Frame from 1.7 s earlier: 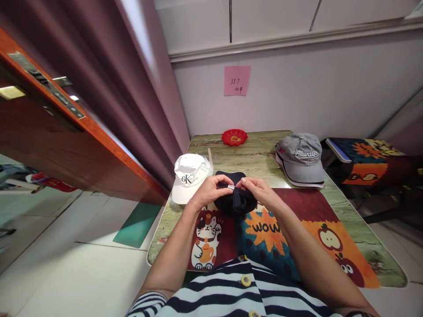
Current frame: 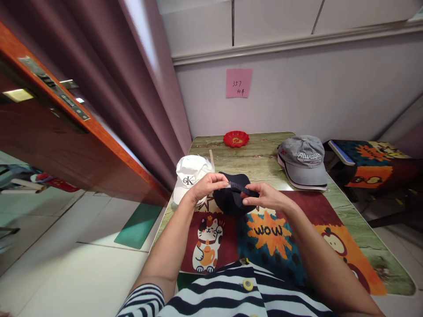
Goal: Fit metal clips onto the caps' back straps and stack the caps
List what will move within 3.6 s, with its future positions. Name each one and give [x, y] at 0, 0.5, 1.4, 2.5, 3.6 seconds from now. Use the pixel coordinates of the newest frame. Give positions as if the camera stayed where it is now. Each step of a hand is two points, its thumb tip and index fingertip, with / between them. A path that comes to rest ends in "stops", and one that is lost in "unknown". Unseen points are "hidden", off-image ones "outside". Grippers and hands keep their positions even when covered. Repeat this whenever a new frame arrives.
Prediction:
navy blue baseball cap: [235, 196] [242, 207] [239, 193] [304, 100] [304, 157]
left hand: [230, 185]/[228, 189] [224, 175]/[233, 184] [206, 173]/[223, 171] [243, 204]/[244, 206] [243, 207]/[245, 208]
right hand: [242, 199]/[244, 199] [257, 170]/[253, 177] [258, 181]/[257, 181] [322, 128]/[322, 129] [323, 174]/[330, 174]

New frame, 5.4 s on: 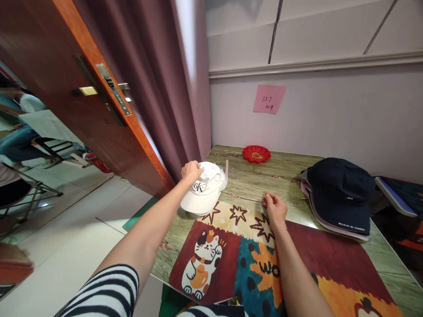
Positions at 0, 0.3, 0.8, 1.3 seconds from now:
white CK baseball cap: [202, 187] [201, 185] [215, 179] [266, 223]
left hand: [203, 170]/[201, 170] [199, 164]/[198, 165] [215, 156]/[211, 160] [231, 182]/[242, 192]
right hand: [267, 194]/[266, 195] [268, 194]/[267, 195] [265, 185]/[258, 185] [290, 184]/[264, 183]

